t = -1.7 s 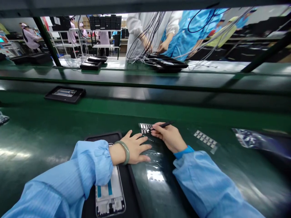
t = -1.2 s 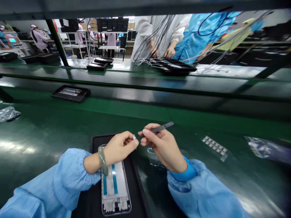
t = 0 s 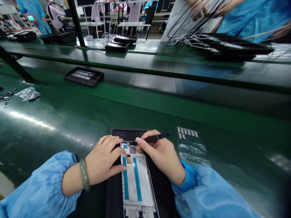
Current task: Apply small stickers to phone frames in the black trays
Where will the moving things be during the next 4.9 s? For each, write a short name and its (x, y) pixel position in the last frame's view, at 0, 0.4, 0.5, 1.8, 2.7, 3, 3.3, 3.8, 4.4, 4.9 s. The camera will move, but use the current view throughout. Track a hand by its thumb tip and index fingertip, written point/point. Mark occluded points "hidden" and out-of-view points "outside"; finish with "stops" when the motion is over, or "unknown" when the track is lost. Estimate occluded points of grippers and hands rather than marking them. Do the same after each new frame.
black tweezers: (152, 139) (151, 139) (150, 139) (162, 138) (154, 142) (153, 142) (152, 142) (151, 143) (159, 136) (150, 136)
small grey sticker: (129, 145) (128, 145) (128, 145) (134, 136) (129, 145) stops
left hand: (125, 166)/(125, 154) (125, 166)/(125, 154) (125, 166)/(125, 154) (125, 166)/(126, 153) (125, 167)/(126, 154) (126, 166)/(126, 154) (126, 166)/(127, 154) (125, 163)/(130, 150) (125, 158)/(130, 148) (126, 159)/(130, 147)
right hand: (136, 138)/(142, 138) (136, 138)/(141, 139) (135, 138)/(140, 139) (146, 133)/(152, 136) (137, 140)/(143, 143) (137, 140)/(142, 143) (136, 140)/(142, 144) (136, 140)/(141, 144) (141, 133)/(146, 132) (136, 136)/(139, 136)

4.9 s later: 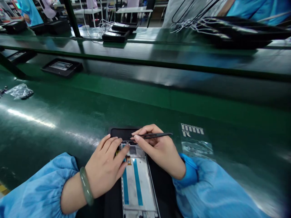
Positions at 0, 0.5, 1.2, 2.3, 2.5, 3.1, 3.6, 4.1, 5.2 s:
black tweezers: (152, 136) (148, 137) (153, 137) (146, 144) (147, 143) (149, 140) (145, 143) (145, 140) (143, 138)
left hand: (126, 160)/(130, 147) (128, 159)/(129, 145) (127, 159)/(130, 145) (127, 159)/(130, 145) (128, 159)/(129, 145) (128, 160)/(130, 145) (128, 160)/(130, 145) (128, 160)/(129, 145) (130, 168)/(129, 146)
right hand: (136, 136)/(139, 135) (134, 138)/(136, 137) (136, 136)/(139, 136) (136, 141)/(135, 142) (136, 140)/(136, 141) (135, 139)/(135, 140) (133, 140)/(133, 141) stops

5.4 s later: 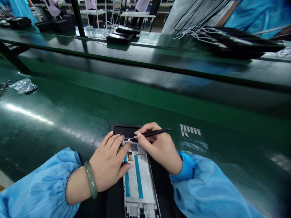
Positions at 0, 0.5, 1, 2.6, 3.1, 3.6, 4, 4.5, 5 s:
black tweezers: (152, 133) (150, 134) (149, 133) (174, 117) (252, 144) (241, 143) (224, 136) (189, 143) (201, 140)
black tray: (138, 176) (138, 176) (138, 176) (138, 172) (129, 93) (129, 79) stops
phone frame with blue strips: (138, 177) (138, 177) (138, 177) (142, 174) (133, 92) (137, 74) stops
left hand: (132, 164)/(131, 144) (131, 164)/(131, 144) (131, 164)/(131, 144) (173, 185)/(154, 168) (129, 109)/(127, 103) (130, 113)/(129, 102) (124, 125)/(125, 114) (118, 122)/(121, 116) (120, 122)/(124, 117)
right hand: (138, 132)/(140, 134) (136, 133)/(139, 135) (135, 132)/(137, 132) (169, 111)/(167, 115) (235, 133)/(232, 135) (229, 133)/(224, 133) (208, 130)/(206, 129) (177, 142)/(178, 141) (188, 140)/(185, 138)

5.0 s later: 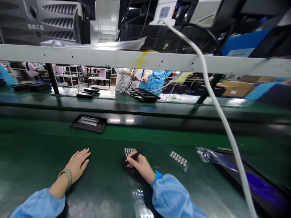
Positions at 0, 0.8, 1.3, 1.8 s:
black tweezers: (135, 156) (137, 156) (134, 164) (129, 162)
left hand: (87, 160)/(91, 154) (89, 158)/(93, 153) (88, 156)/(91, 151) (86, 153)/(88, 148)
right hand: (127, 158)/(130, 158) (131, 152)/(130, 153) (129, 161)/(128, 161) (121, 161)/(120, 161)

